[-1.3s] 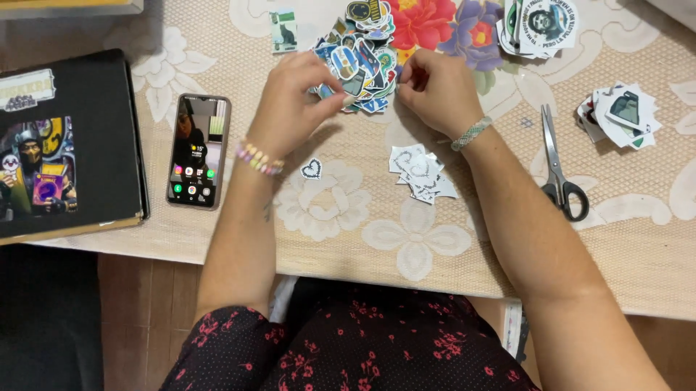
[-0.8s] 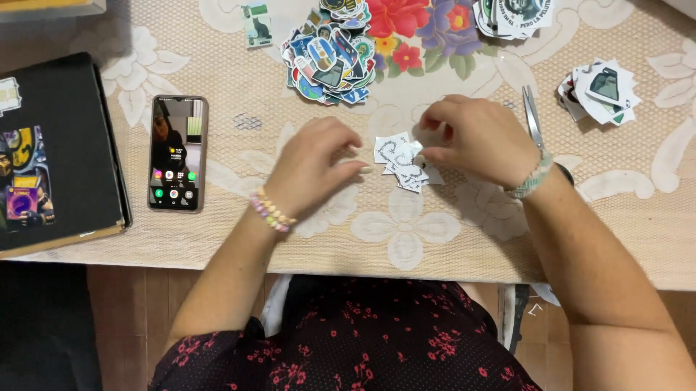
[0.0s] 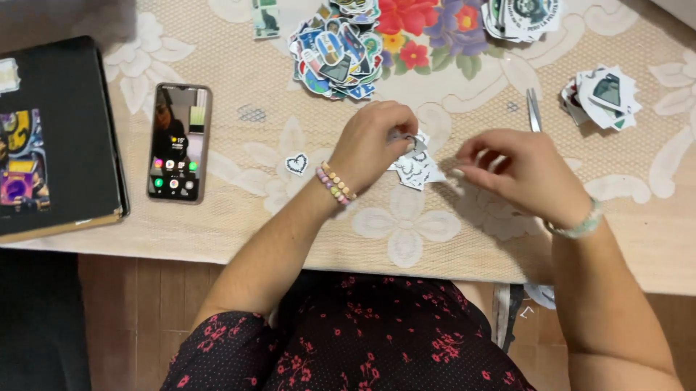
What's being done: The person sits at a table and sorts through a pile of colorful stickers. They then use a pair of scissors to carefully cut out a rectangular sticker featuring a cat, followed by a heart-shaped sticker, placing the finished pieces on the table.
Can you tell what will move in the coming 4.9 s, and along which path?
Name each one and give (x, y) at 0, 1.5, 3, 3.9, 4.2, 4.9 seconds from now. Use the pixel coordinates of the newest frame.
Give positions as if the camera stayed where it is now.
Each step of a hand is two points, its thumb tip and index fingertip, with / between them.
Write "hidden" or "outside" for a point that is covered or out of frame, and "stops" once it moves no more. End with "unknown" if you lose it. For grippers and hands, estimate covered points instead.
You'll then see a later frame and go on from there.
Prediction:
black-handled scissors: (535, 122) (546, 137) (516, 109) (560, 92) (503, 117) (487, 118)
white sticker with black heart outline: (413, 143) (419, 126) (448, 115) (456, 128) (446, 114) (449, 116)
left hand: (408, 145)/(414, 139) (416, 130)/(419, 125) (445, 111)/(442, 120) (457, 128)/(455, 126) (440, 115)/(439, 120) (455, 119)/(454, 123)
right hand: (461, 172)/(459, 161) (508, 177)/(512, 132) (429, 168)/(440, 169) (464, 139)/(470, 142) (430, 173)/(442, 170) (429, 168)/(444, 170)

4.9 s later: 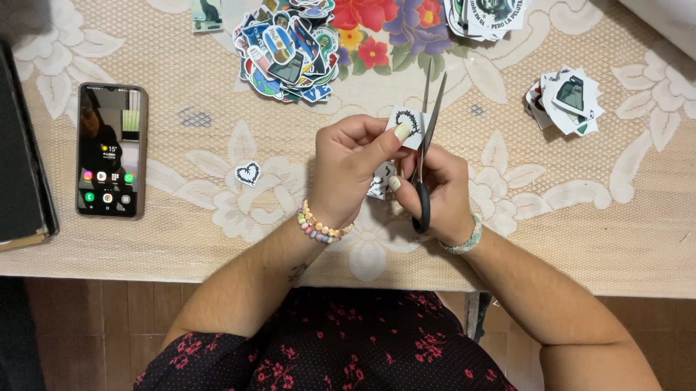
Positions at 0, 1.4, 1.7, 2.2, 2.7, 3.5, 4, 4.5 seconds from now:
white sticker with black heart outline: (406, 126) (398, 128) (402, 126) (402, 130) (401, 128) (401, 136) stops
left hand: (411, 131)/(411, 134) (393, 135)/(392, 132) (397, 134)/(394, 131) (395, 136)/(393, 134) (398, 135)/(397, 132) (399, 144)/(396, 140) stops
right hand: (389, 179)/(405, 180) (390, 192)/(400, 189) (387, 192)/(398, 189) (391, 187)/(401, 186) (392, 181)/(401, 182) (391, 182)/(402, 182) (389, 184)/(402, 184) (405, 189)/(409, 194)

